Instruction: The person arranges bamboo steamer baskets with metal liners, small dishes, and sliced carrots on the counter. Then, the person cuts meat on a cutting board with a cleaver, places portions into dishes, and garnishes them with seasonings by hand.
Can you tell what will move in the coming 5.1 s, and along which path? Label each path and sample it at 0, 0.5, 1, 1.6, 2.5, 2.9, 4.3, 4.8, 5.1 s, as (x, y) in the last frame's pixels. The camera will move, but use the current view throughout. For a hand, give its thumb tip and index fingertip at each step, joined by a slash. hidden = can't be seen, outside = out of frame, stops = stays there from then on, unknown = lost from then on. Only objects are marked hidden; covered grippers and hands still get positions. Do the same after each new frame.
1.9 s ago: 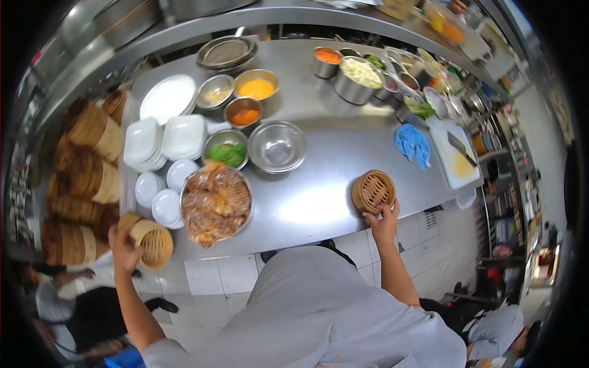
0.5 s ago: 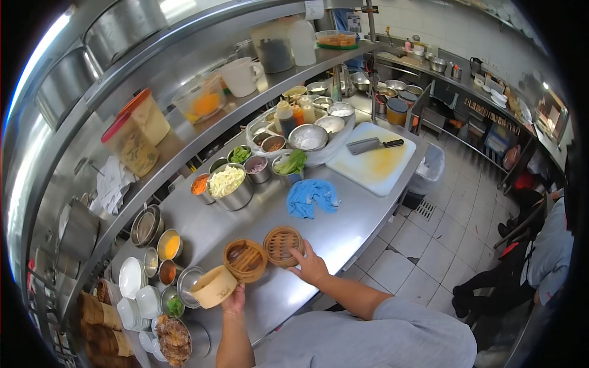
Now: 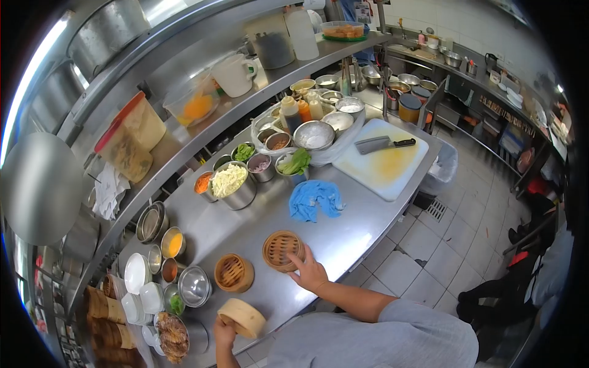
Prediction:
pale bamboo steamer basket: (241, 318) (252, 298) (246, 296) stops
tan bamboo steamer basket: (283, 251) (254, 252) stops
dark brown bamboo steamer basket: hidden hidden hidden (143, 359) (167, 339) (201, 306) (342, 248) (292, 229) (300, 226)
brown bamboo steamer basket: hidden hidden hidden hidden outside (142, 360) (286, 270) stops
left hand: (228, 313)/(228, 309) (236, 303)/(221, 295) (167, 328)/(156, 321) (137, 367)/outside (121, 360)/(123, 358) (145, 367)/outside (269, 268)/(261, 252) (263, 272)/(251, 254) (149, 310)/(140, 309)
right hand: (291, 272)/(288, 253) (286, 281)/(281, 260) (284, 279)/(280, 261) (291, 284)/(291, 273) (164, 367)/(150, 356) (197, 342)/(188, 333) (343, 270)/(347, 261) (289, 254)/(293, 241) (316, 245)/(319, 234)

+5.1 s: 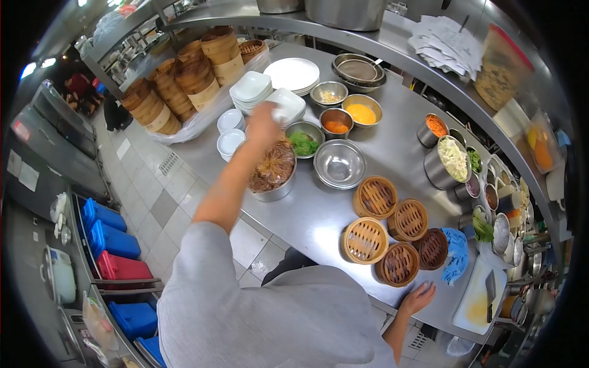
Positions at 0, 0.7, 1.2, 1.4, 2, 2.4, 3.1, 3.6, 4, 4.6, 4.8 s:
small white dish: hidden (225, 113) (436, 257) (444, 255) (436, 248) stops
small white dish: hidden (228, 113) (439, 255) (447, 253) (401, 264) stops
left hand: (286, 125)/(277, 112) (242, 124)/(230, 101) (430, 270)/(450, 244) (439, 271)/(454, 242) (405, 261)/(418, 230) (334, 101)/(336, 76) (387, 100)/(393, 96) (346, 128)/(337, 127) (338, 119)/(338, 115) outside outside

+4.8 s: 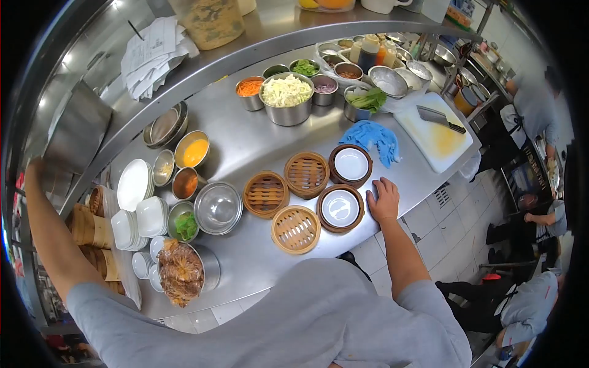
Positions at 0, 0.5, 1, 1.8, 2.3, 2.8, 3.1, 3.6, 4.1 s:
perforated metal liner: hidden hidden (281, 230) (303, 177) stops
perforated metal liner: hidden hidden (280, 235) (280, 247) (266, 195) stops
perforated metal liner: hidden hidden (277, 242) (277, 254) (263, 258) (252, 285) (247, 297) (251, 283) (269, 266)
right hand: (370, 191)/(376, 181) (369, 191)/(375, 180) (333, 207)/(334, 197) (289, 212)/(286, 218) (275, 209)/(274, 212) (290, 161)/(283, 161) (293, 161)/(285, 158) (331, 161)/(330, 147) (295, 174)/(295, 168)

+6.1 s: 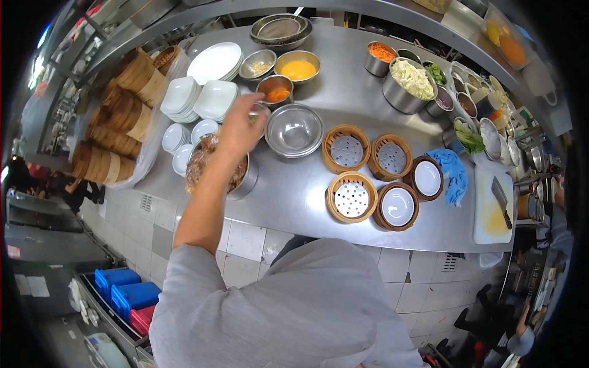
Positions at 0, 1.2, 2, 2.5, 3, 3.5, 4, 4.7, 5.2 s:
carrot slice: hidden hidden hidden hidden hidden (379, 153) (387, 157) stops
left hand: (265, 109)/(263, 93) (286, 91)/(284, 90) (400, 147)/(395, 143) (399, 152)/(395, 151) (401, 161)/(394, 156) (393, 155)/(387, 153) (402, 164)/(385, 151) (404, 162)/(397, 150) (401, 162)/(394, 154)
right hand: (381, 309)/(386, 308) (440, 264)/(450, 258) (446, 205)/(457, 198) stops

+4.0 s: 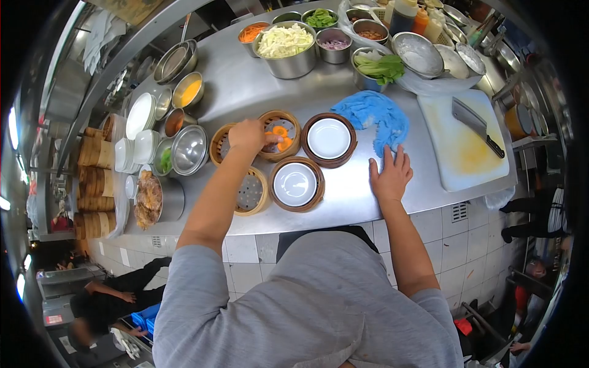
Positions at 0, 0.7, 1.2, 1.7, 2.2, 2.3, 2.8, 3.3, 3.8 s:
carrot slice: hidden hidden hidden hidden (244, 135) (230, 135) (227, 144) (238, 139) (239, 140)
left hand: (278, 139)/(258, 134) (281, 135)/(275, 125) (277, 137)/(271, 131) (289, 139)/(282, 131) (244, 125)/(248, 125) (233, 132)/(236, 130) (230, 140)/(226, 142) stops

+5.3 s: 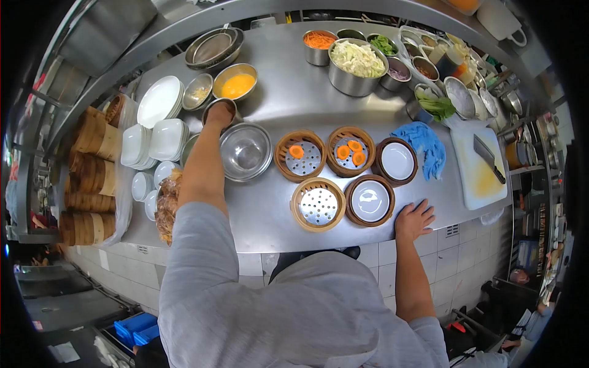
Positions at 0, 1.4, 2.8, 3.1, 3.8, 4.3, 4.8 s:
left hand: (230, 107)/(229, 109) (223, 111)/(223, 106) (299, 165)/(296, 160) (297, 160)/(296, 147) (315, 160)/(308, 148) (297, 164)/(295, 154) (311, 216)/(308, 205)

